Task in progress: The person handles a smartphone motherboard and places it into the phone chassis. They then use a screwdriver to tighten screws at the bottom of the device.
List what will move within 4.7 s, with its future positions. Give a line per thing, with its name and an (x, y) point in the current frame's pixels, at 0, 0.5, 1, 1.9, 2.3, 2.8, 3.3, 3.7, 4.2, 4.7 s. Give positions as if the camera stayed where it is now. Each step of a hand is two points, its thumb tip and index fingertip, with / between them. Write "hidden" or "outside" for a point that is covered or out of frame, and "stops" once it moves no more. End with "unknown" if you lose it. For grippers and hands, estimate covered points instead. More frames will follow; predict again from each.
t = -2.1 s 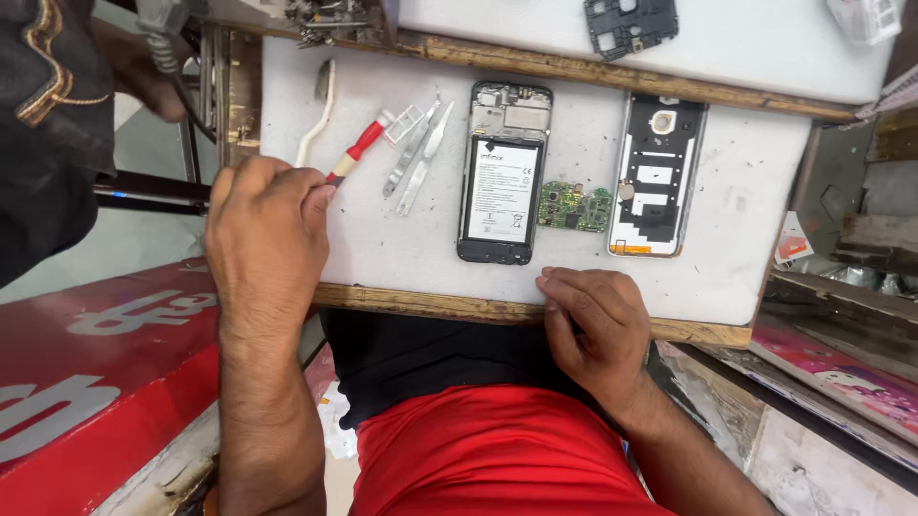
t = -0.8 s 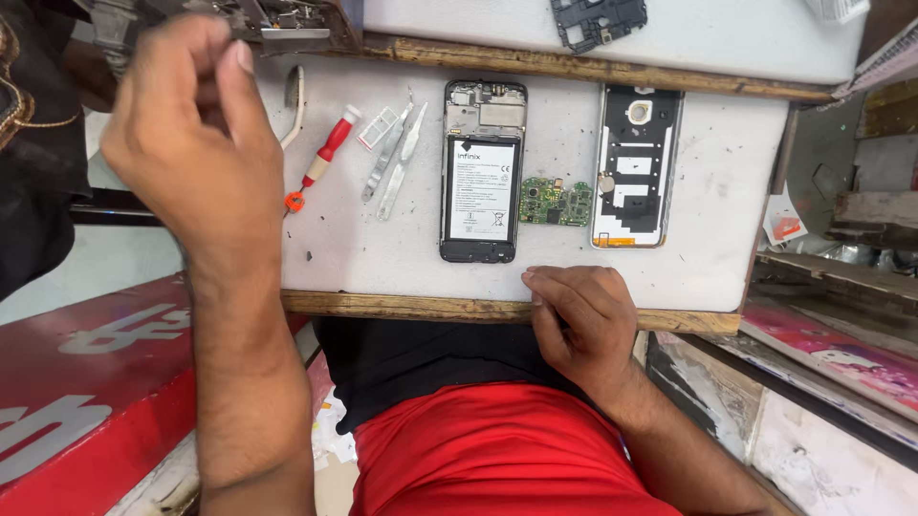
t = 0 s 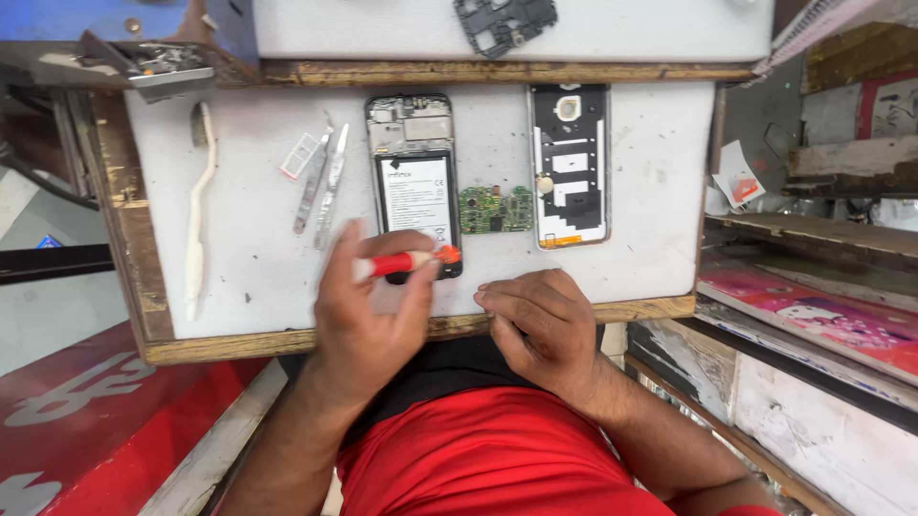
red precision screwdriver: (404, 262) (531, 199) (517, 205) (384, 270) (298, 280) (283, 285) (341, 259) (353, 258) (355, 256) (381, 278)
left hand: (431, 261)/(361, 220) (545, 211)/(537, 151) (537, 216)/(510, 160) (416, 279)/(344, 220) (333, 281)/(236, 239) (318, 282)/(218, 246) (374, 266)/(294, 213) (387, 263)/(311, 213) (388, 259)/(313, 213) (409, 268)/(354, 247)
right hand: (498, 308)/(482, 300) (500, 306)/(500, 301) (511, 303)/(510, 294) (502, 284)/(508, 280) (452, 326)/(461, 324) (407, 343)/(408, 331) (412, 343)/(422, 337) (412, 347)/(424, 335) (413, 348)/(421, 332) (414, 346)/(412, 308)

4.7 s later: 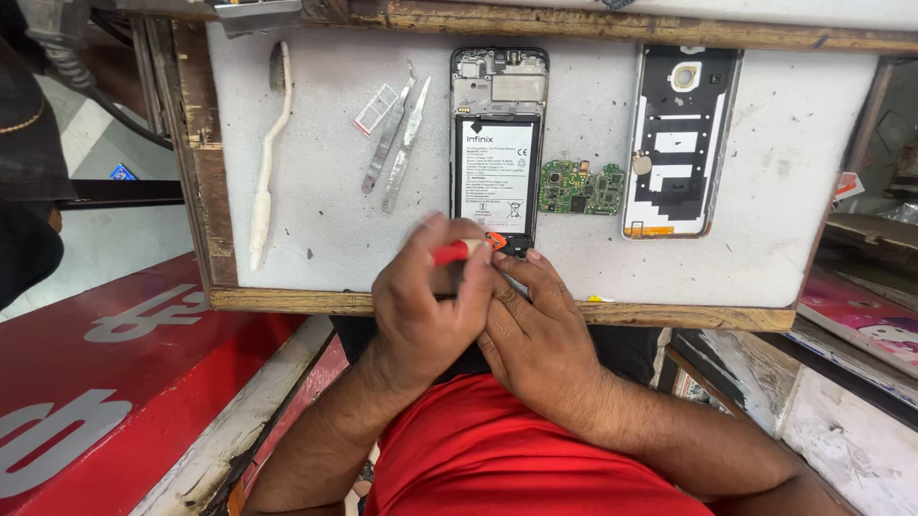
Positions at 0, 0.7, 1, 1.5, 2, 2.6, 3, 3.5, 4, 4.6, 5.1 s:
red precision screwdriver: (458, 251) (512, 255) (521, 255) (453, 227) (470, 243) (462, 239) (521, 272) (511, 261) (509, 257) stops
left hand: (483, 243)/(436, 215) (525, 280)/(579, 274) (512, 243)/(531, 203) (478, 225)/(431, 166) (493, 243)/(459, 196) (487, 239)/(449, 191) (539, 285)/(592, 285) (529, 280)/(578, 254) (520, 264)/(570, 241) (521, 268)/(565, 254) (528, 271)/(562, 262)
right hand: (472, 323)/(475, 284) (492, 335)/(483, 298) (544, 310)/(550, 301) (520, 306)/(528, 300) (523, 302)/(528, 295) (522, 306)/(531, 298) (529, 307)/(527, 283) (526, 305)/(522, 273) (527, 300)/(530, 284) (533, 300)/(525, 268) (533, 300)/(535, 289)

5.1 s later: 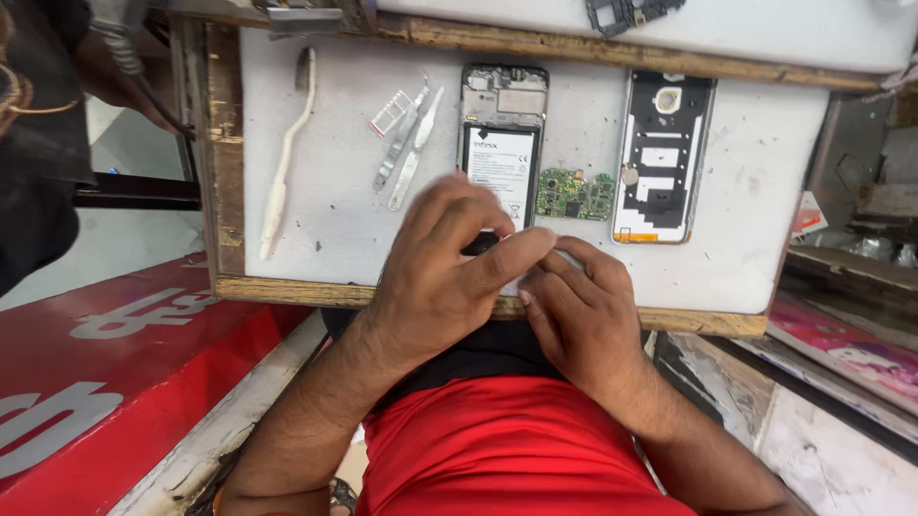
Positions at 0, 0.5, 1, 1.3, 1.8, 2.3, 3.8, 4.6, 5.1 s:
red precision screwdriver: (508, 243) (505, 245) (510, 285) (516, 290) (529, 307) (535, 312) (511, 292) (524, 288) (468, 283)
left hand: (530, 260)/(565, 246) (524, 255)/(569, 240) (528, 295)/(497, 253) (534, 297)/(511, 263) (549, 314)/(560, 304) (557, 317)/(571, 310) (527, 292)/(496, 268) (533, 294)/(521, 276) (486, 277)/(474, 274)
right hand: (530, 295)/(532, 284) (554, 289)/(558, 281) (550, 294)/(561, 282) (549, 290)/(557, 278) (548, 289)/(556, 277) (542, 290)/(551, 276) (548, 287)/(558, 277) (542, 288)/(552, 275) (547, 288)/(564, 266)

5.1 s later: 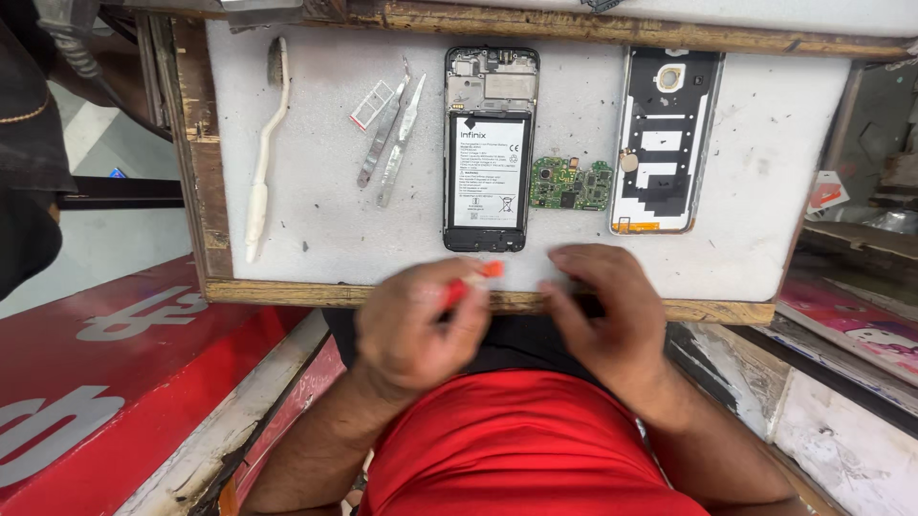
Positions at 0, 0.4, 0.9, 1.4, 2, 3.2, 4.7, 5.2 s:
red precision screwdriver: (460, 288) (401, 273) (410, 270) (428, 275) (443, 269) (438, 255) (356, 247) (373, 249)
left hand: (480, 280)/(465, 280) (426, 257)/(363, 259) (440, 257)/(394, 252) (446, 289)/(466, 279) (453, 293)/(472, 281) (445, 278)/(456, 265) (389, 247)/(311, 219) (403, 251)/(330, 214)
right hand: (547, 288)/(564, 266) (575, 287)/(587, 277) (566, 287)/(578, 286) (556, 292)/(547, 284) (462, 340)/(456, 278) (464, 340)/(466, 288) (658, 242)/(657, 225) (670, 192)/(679, 183)

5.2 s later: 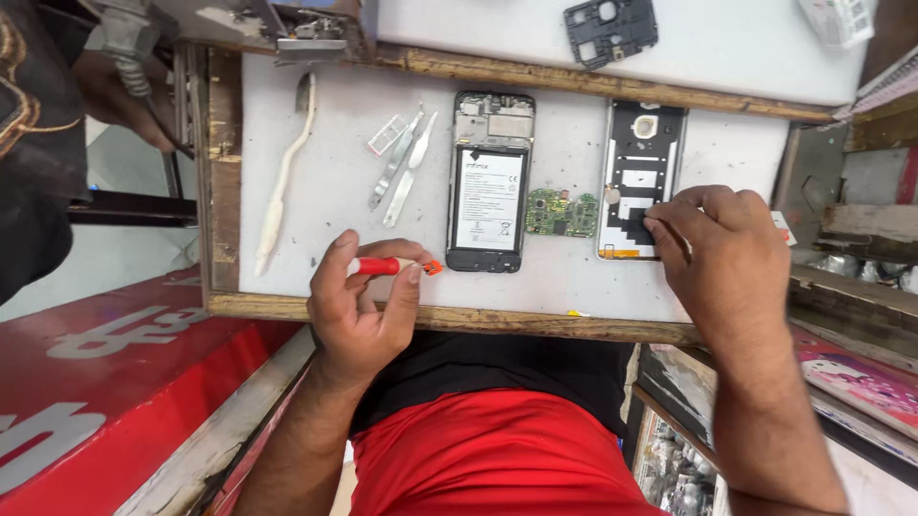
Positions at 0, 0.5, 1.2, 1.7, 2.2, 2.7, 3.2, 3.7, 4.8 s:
red precision screwdriver: (389, 265) (387, 262) (478, 319) (491, 317) (498, 315) (414, 272) (430, 268) hidden hidden
left hand: (413, 269)/(354, 231) (412, 264)/(350, 229) (507, 321)/(453, 295) (510, 317)/(476, 302) (517, 314)/(492, 297) (438, 261)/(385, 257) (453, 264)/(426, 257) (451, 276)/(475, 256) (455, 268)/(464, 249)
right hand: (651, 221)/(658, 213) (736, 215)/(733, 233) (526, 298)/(527, 292) (519, 301)/(528, 295) (517, 304)/(528, 292) (537, 302)/(565, 315) (554, 307)/(572, 314) (658, 281)/(638, 272) (680, 197)/(685, 218)

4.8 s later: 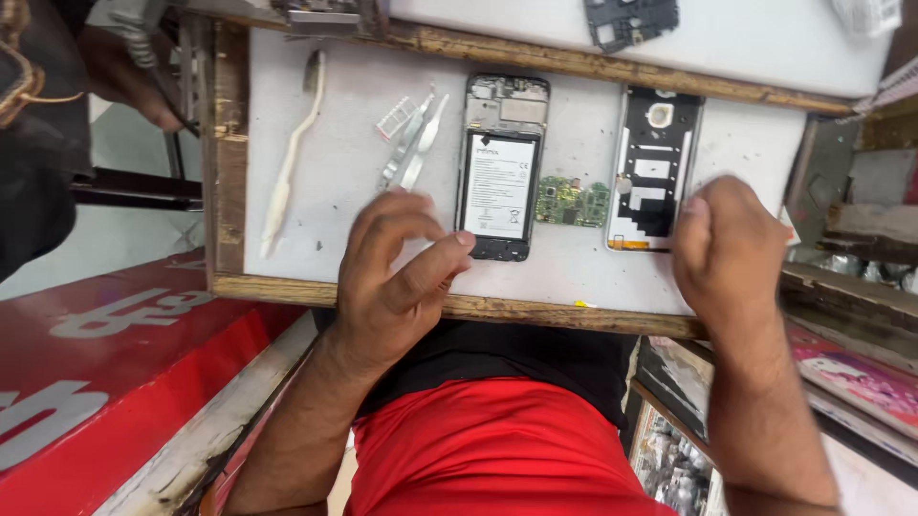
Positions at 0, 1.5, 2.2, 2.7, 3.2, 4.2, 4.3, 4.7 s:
red precision screwdriver: hidden hidden (484, 300) (498, 294) (489, 292) (477, 273) (480, 273) (515, 280)
left hand: (461, 262)/(472, 243) (455, 264)/(478, 244) (505, 304)/(462, 275) (520, 300)/(484, 270) (523, 290)/(493, 273) (497, 266)/(467, 259) (503, 267)/(482, 258) (512, 296)/(553, 292)
right hand: (687, 193)/(692, 214) (542, 271)/(549, 265) (536, 289)/(543, 276) (536, 294)/(542, 285) (535, 295)/(553, 261) (597, 274)/(578, 271) (595, 272)/(580, 264) (580, 276)/(560, 258)

